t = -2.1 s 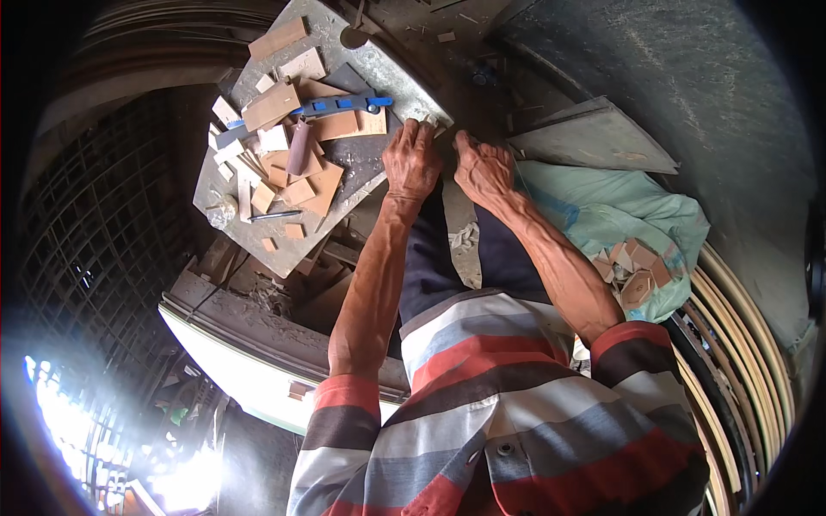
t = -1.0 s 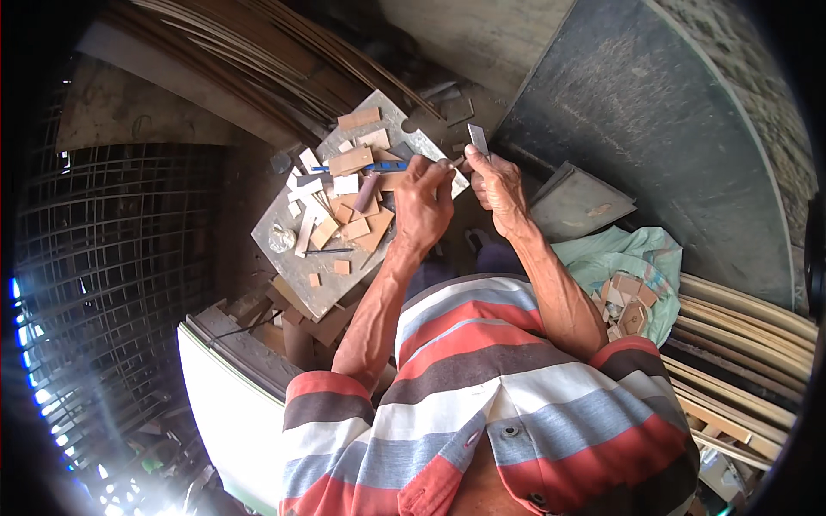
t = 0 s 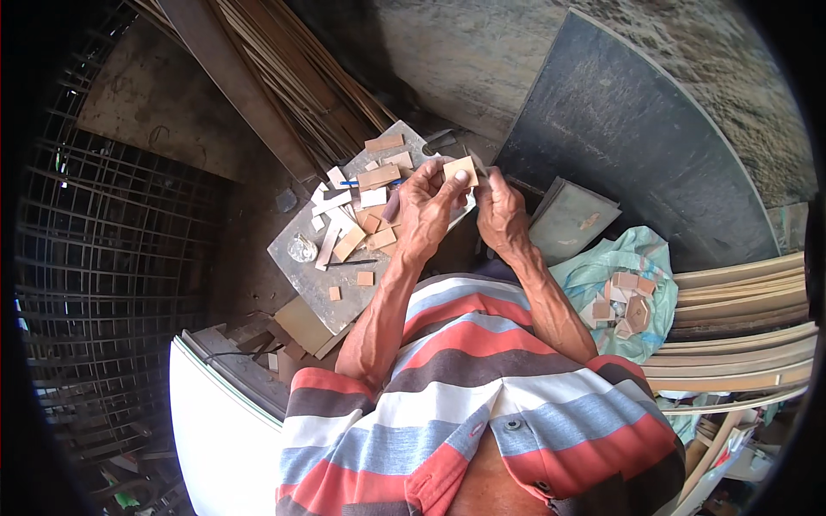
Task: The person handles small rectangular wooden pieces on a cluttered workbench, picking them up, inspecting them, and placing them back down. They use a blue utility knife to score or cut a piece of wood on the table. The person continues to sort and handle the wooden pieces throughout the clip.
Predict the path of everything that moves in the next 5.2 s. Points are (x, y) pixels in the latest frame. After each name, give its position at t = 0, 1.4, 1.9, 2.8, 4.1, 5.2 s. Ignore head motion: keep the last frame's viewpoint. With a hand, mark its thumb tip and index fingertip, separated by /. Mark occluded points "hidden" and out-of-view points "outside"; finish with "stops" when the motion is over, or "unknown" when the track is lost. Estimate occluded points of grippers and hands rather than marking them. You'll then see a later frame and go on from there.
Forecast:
small brown wooden tile: (461, 172) (488, 171) (474, 162) (460, 171) (472, 202) hidden
knife with white wrapped handle: (481, 168) (519, 152) (512, 159) (482, 177) (497, 179) (482, 241)
left hand: (463, 174)/(462, 169) (488, 174)/(471, 149) (473, 174)/(475, 173) (451, 163)/(461, 169) (466, 187)/(472, 200) (365, 281)/(355, 278)
right hand: (481, 183)/(477, 177) (514, 158)/(504, 179) (493, 159)/(487, 173) (480, 180)/(484, 184) (502, 187)/(504, 193) (482, 247)/(491, 251)

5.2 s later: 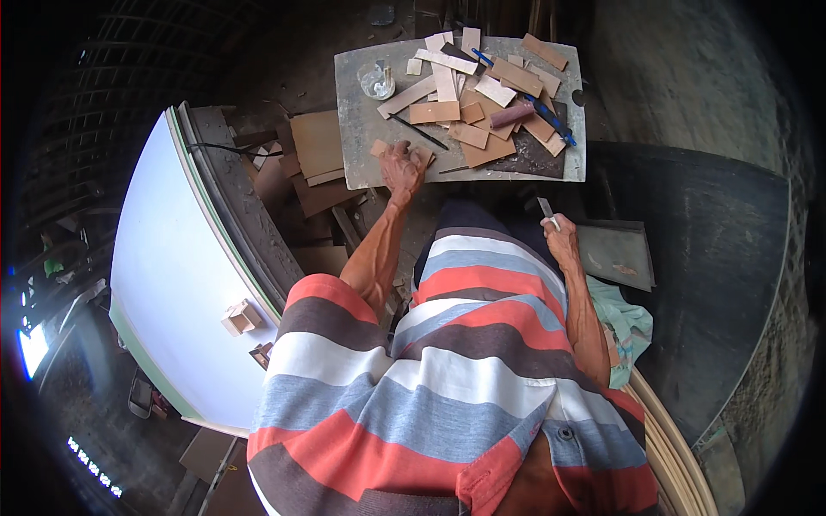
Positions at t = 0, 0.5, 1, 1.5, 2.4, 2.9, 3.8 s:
knife with white wrapped handle: (549, 214) (550, 215) (550, 219) (550, 220) (551, 219) (556, 221) (560, 226)
left hand: (415, 155)/(407, 144) (411, 162)/(393, 150) (431, 169)/(413, 157) (428, 170)/(418, 150) (423, 170)/(417, 150) (464, 130)/(458, 111) (477, 129)/(465, 110)

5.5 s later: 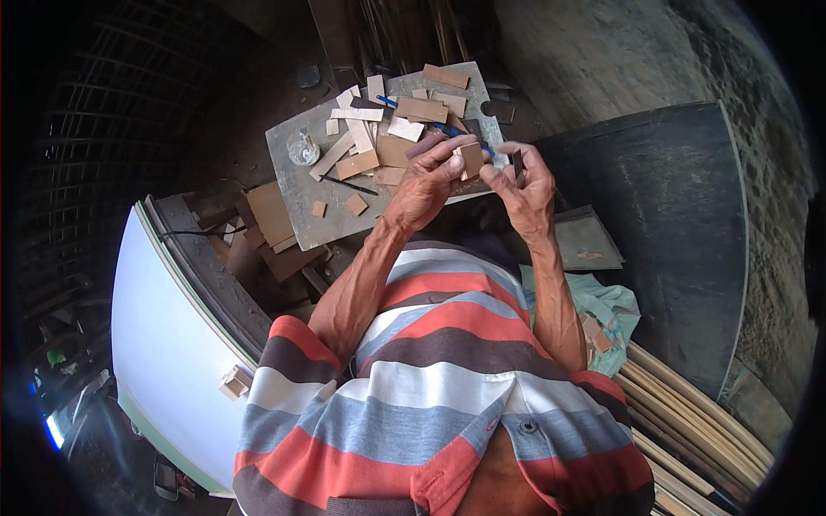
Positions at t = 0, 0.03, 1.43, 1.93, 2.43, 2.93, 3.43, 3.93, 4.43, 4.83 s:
small brown wooden tile: (470, 160) (469, 160) (484, 176) (475, 180) (473, 184) (470, 177) (469, 184) (466, 176) (459, 181) (407, 209)
small tan wooden tile: (465, 161) (464, 162) (481, 175) (475, 180) (473, 184) (471, 175) (469, 183) (466, 175) (459, 180) (407, 209)
knife with white wrapped handle: (512, 165) (513, 168) (501, 191) (509, 191) (505, 188) (509, 183) (508, 180) (482, 195) (478, 195) (458, 195)
left hand: (460, 160)/(474, 140) (459, 160)/(473, 140) (480, 177)/(480, 175) (470, 179)/(474, 177) (469, 183)/(470, 179) (471, 185)/(473, 170) (467, 191)/(461, 174) (463, 182)/(456, 179) (457, 186)/(452, 175) (409, 211)/(405, 204)
right hand: (481, 169)/(485, 153) (480, 172)/(487, 150) (481, 195)/(483, 165) (481, 200)/(485, 167) (483, 202)/(482, 170) (483, 188)/(486, 179) (482, 191)/(477, 187) (463, 197)/(476, 167) (461, 198)/(469, 173) (446, 203)/(453, 199)

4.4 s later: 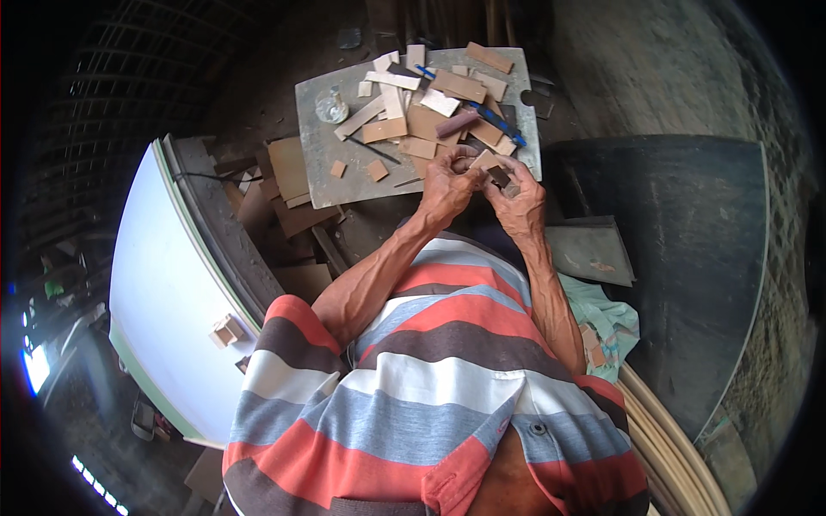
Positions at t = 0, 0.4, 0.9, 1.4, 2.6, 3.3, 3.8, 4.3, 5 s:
small brown wooden tile: (487, 164) (428, 183) (365, 186) (360, 184) hidden (467, 166) (506, 169) (504, 162) (510, 157)
small tan wooden tile: (487, 163) (428, 183) (365, 186) (360, 184) hidden (467, 164) (505, 167) (505, 161) (508, 152)
small orange-brown wooden square: (377, 170) (377, 170) (377, 170) (377, 170) (378, 171) (356, 185) stops
knife with white wrapped handle: (503, 182) (483, 178) (488, 184) (490, 197) (508, 213) (493, 167) (536, 173) (528, 180) (528, 181)
left hand: (484, 169)/(480, 157) (430, 186)/(427, 178) (360, 190)/(357, 185) (363, 193)/(355, 178) (383, 181)/(372, 166) (469, 179)/(463, 147) (494, 175)/(514, 154) (498, 164)/(511, 157) (506, 170)/(513, 149)
right hand: (486, 182)/(498, 157) (469, 184)/(477, 181) (490, 191)/(483, 195) (494, 203)/(487, 204) (506, 215)/(503, 219) (475, 172)/(476, 175) (516, 174)/(516, 187) (502, 177)/(523, 158) (504, 181)/(524, 157)

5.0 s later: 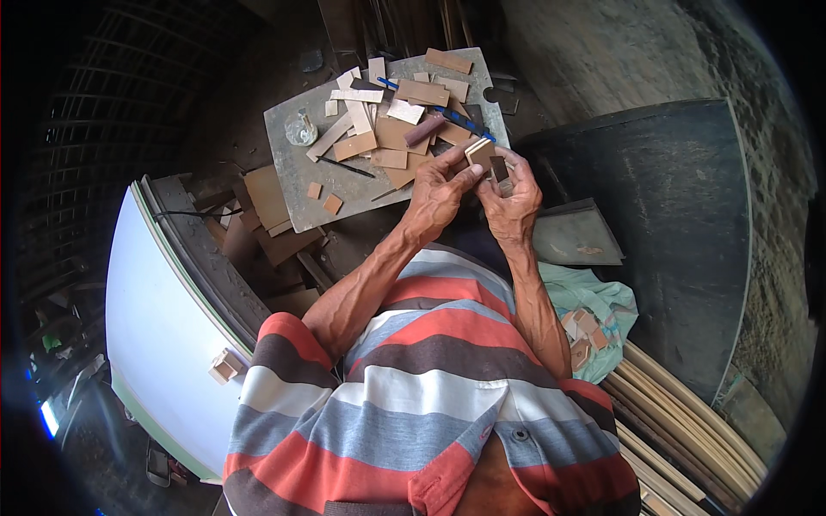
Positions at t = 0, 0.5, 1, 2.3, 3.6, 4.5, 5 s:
small brown wooden tile: (480, 154) (462, 152) (442, 148) (484, 159) (465, 158) (353, 217) (352, 221)
small tan wooden tile: (478, 148) (514, 153) (509, 161) (485, 160) (465, 158) (353, 217) (352, 221)
knife with white wrapped handle: (501, 174) (533, 170) (527, 173) (501, 176) (493, 159) (408, 133) (414, 134)
left hand: (478, 167)/(482, 145) (451, 145)/(468, 141) (444, 144)/(465, 127) (467, 161)/(478, 152) (457, 156)/(460, 153) (350, 219)/(345, 210) (353, 221)/(346, 214)
right hand: (478, 177)/(494, 152) (507, 169)/(511, 154) (503, 174)/(508, 157) (480, 179)/(496, 152) (472, 163)/(471, 164) (413, 134)/(413, 128) (387, 175)/(374, 155)

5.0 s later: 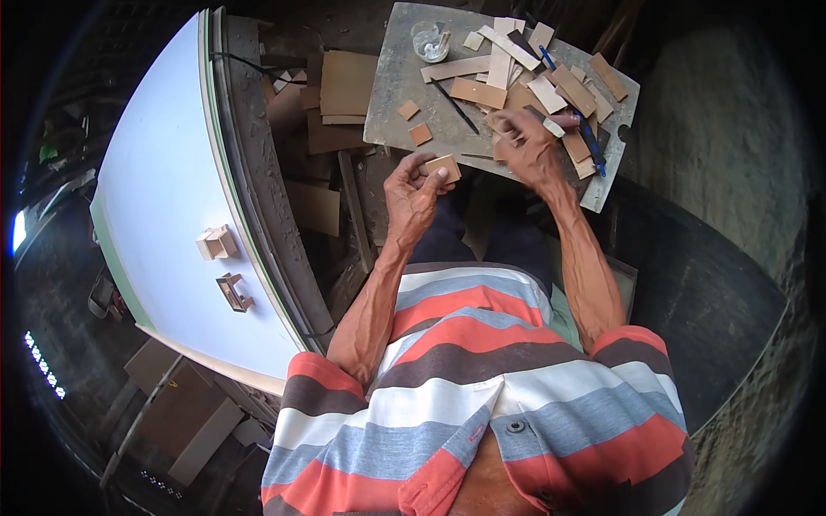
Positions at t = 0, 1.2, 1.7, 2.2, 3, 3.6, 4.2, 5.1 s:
small brown wooden tile: (443, 169) (463, 169) (469, 170) (493, 156) (431, 168) (416, 153) (436, 139) (424, 131)
small tan wooden tile: (443, 169) (463, 169) (469, 170) (493, 156) (431, 168) (416, 151) (436, 136) (424, 131)
black pen: (456, 106) (456, 106) (456, 106) (456, 106) (448, 97) (467, 115) (467, 151) (488, 166)
left hand: (444, 170)/(439, 157) (465, 174)/(441, 142) (461, 177)/(438, 142) (481, 172)/(476, 148) (430, 169)/(430, 168) (415, 158)/(411, 147) (437, 144)/(437, 134) (426, 137)/(425, 131)
right hand: (501, 144)/(499, 116) (473, 184)/(462, 155) (476, 179)/(470, 144) (494, 155)/(509, 139) (462, 114)/(478, 112) (480, 139)/(484, 134) (492, 180)/(482, 155) (501, 189)/(501, 182)

